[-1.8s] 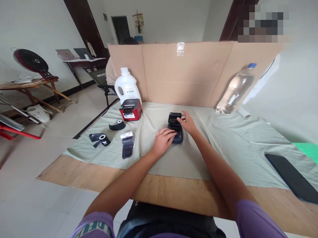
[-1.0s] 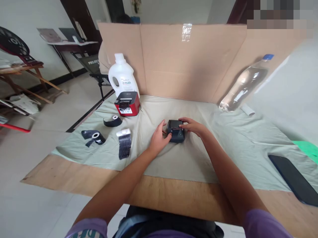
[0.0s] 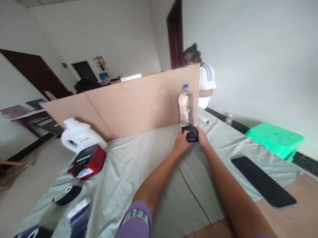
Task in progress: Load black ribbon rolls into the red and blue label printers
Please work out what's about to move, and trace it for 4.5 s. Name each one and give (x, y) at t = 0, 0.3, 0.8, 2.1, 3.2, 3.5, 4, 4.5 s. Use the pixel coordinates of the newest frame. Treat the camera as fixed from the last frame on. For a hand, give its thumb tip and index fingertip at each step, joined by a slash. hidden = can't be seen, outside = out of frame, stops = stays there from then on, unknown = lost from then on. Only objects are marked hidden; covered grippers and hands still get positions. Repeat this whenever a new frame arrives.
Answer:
red and black label printer: (88, 162) (88, 162) (88, 162) (88, 162) (98, 155) (130, 157) (141, 164) (142, 164)
black ribbon roll with white core: (79, 213) (79, 213) (79, 208) (66, 214) stops
left hand: (193, 143)/(188, 133) (193, 143)/(189, 132) (88, 197)/(83, 193) (63, 213)/(59, 211) (82, 158)/(86, 152) (113, 164)/(113, 154) (127, 174)/(125, 162) (127, 176)/(126, 166)
right hand: (195, 125)/(190, 129) (195, 126)/(191, 130) (199, 126)/(198, 128) (194, 127)/(198, 129) (95, 173)/(107, 146) (128, 176)/(137, 146) (142, 183)/(149, 152) (143, 182)/(148, 153)

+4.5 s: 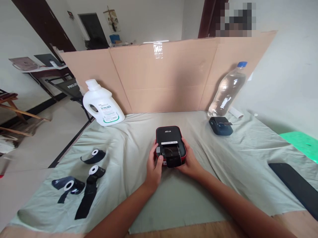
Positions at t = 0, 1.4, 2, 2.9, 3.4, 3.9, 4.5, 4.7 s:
red and black label printer: (170, 146) (170, 146) (170, 147) (166, 150) (161, 155) (161, 142) (158, 149) (157, 150)
black ribbon roll with white core: hidden hidden (171, 151) (170, 145) (157, 131) (110, 133) (113, 139) (113, 139)
left hand: (160, 155)/(157, 144) (159, 153)/(160, 151) (159, 152)/(157, 139) (159, 152)/(159, 139) (159, 152)/(160, 140) (163, 151)/(163, 140) (162, 154)/(161, 141) (160, 154)/(160, 141)
right hand: (172, 163)/(183, 137) (173, 163)/(182, 138) (173, 163)/(185, 137) (170, 143)/(168, 143) (150, 133)/(149, 127) (108, 136)/(108, 131) (99, 160)/(90, 156) (98, 174)/(94, 170)

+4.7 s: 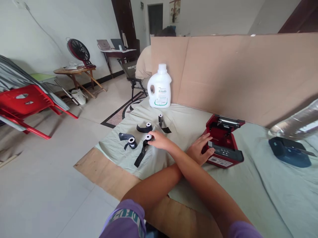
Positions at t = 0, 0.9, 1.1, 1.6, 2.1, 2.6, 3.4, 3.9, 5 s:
red and black label printer: (224, 144) (251, 149) (251, 149) (251, 149) (241, 143) (243, 146) (230, 147) (229, 145) (235, 144)
black ribbon roll with white core: (149, 139) (202, 136) (205, 137) (228, 142) (221, 141) (225, 145) hidden hidden hidden
black ribbon roll with white core: (161, 120) (161, 120) (161, 120) (161, 120) (161, 120) (161, 120) (161, 120) (163, 122) (164, 128)
left hand: (214, 149)/(215, 138) (211, 144)/(204, 127) (212, 142)/(207, 130) (217, 148)/(222, 138) (221, 159)/(232, 155) (223, 159)/(233, 156) (189, 127)/(193, 124) (163, 118)/(163, 117) (212, 140)/(211, 133)
right hand: (150, 142)/(147, 138) (212, 134)/(206, 124) (212, 137)/(207, 129) (230, 139)/(223, 134) (225, 142)/(216, 137) (248, 124)/(246, 123) (239, 146)/(241, 134) (240, 146)/(240, 134) (238, 148)/(239, 136)

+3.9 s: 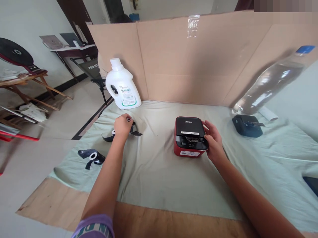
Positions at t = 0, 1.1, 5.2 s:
red and black label printer: (190, 137) (191, 136) (129, 113)
black ribbon roll with white core: (132, 124) (123, 133) (123, 133)
left hand: (131, 120)/(131, 118) (178, 133)/(179, 125) unknown

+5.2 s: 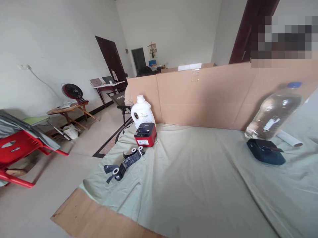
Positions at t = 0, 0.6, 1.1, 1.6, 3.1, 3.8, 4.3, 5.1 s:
small dark blue label printer: (266, 152) (266, 152) (266, 152) (262, 149) (203, 154) stops

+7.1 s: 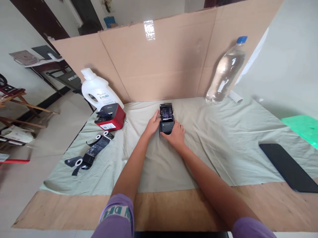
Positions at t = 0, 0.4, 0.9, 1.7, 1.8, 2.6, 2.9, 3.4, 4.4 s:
black ribbon roll with white core: (107, 136) (107, 136) (107, 136) (107, 136) (107, 136) (107, 136) (106, 135) (120, 128) (166, 119)
small black ribbon roll: (166, 115) (166, 115) (168, 119) (149, 123) (131, 131) (115, 141) stops
left hand: (160, 119)/(159, 110) (160, 119)/(160, 112) (165, 115)/(166, 122) (149, 123)/(146, 124) (135, 132)/(132, 132) (93, 147)/(88, 140) (103, 140)/(99, 133) (123, 129)/(123, 125) (161, 126)/(162, 128)
right hand: (163, 132)/(174, 120) (163, 132)/(174, 120) (162, 132)/(174, 120) (162, 131)/(174, 119) (162, 131)/(174, 119) (162, 131)/(173, 119) (162, 131)/(173, 119) (163, 129)/(174, 119) (169, 115)/(167, 113)

